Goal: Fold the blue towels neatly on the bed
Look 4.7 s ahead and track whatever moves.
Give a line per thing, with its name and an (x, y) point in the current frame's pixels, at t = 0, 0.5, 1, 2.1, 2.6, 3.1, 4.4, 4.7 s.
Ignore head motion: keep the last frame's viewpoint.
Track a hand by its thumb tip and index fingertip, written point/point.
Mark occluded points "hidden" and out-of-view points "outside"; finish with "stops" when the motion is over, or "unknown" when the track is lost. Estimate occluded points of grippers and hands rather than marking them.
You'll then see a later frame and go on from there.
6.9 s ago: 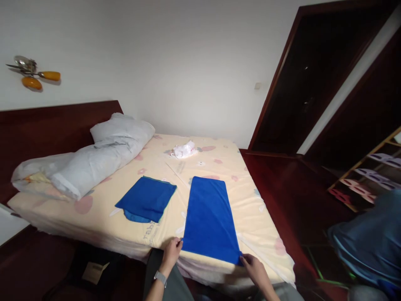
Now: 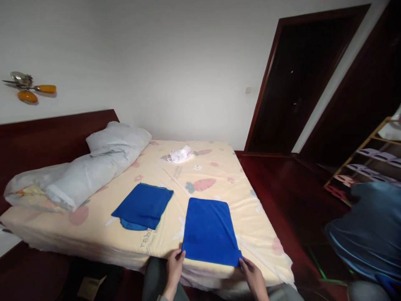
left hand: (185, 250)/(183, 252) (186, 244)/(183, 249) (182, 247)/(181, 252) (184, 238)/(184, 244) (185, 237)/(182, 240) (178, 249)/(181, 244) (183, 237)/(183, 242) (186, 235)/(182, 241)

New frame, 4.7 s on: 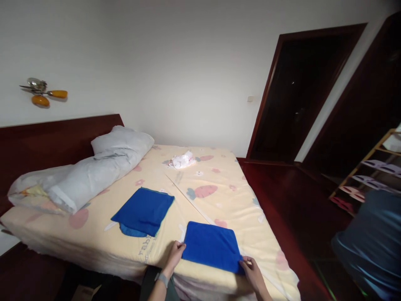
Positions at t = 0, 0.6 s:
left hand: (186, 242)/(182, 249) (185, 266)/(188, 252)
right hand: (241, 259)/(243, 260) (246, 284)/(241, 264)

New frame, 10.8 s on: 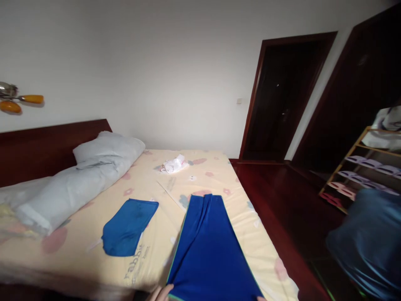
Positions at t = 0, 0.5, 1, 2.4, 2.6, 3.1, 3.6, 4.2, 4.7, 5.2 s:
blue towel with green trim: hidden hidden (207, 194) (208, 238) (209, 240) (209, 235) (207, 239) (208, 239) (207, 235) (208, 241)

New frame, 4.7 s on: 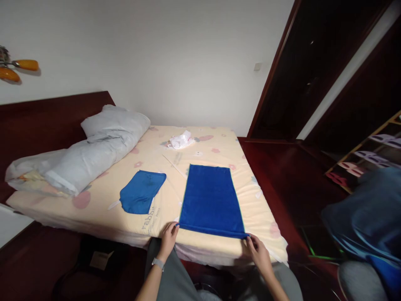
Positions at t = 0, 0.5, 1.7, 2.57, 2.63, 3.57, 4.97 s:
blue towel with green trim: (211, 201) (211, 205) (212, 207) (212, 207) (211, 209) stops
left hand: (178, 225)/(179, 223) (175, 225)/(178, 223) (177, 239)/(182, 231) (175, 227)/(176, 223) (175, 227)/(176, 223) (176, 234)/(177, 227) (178, 225)/(180, 221)
right hand: (247, 237)/(245, 235) (252, 238)/(250, 238) (248, 254)/(244, 241) (251, 240)/(249, 239) (250, 239)/(248, 239) (252, 243)/(250, 236) unknown

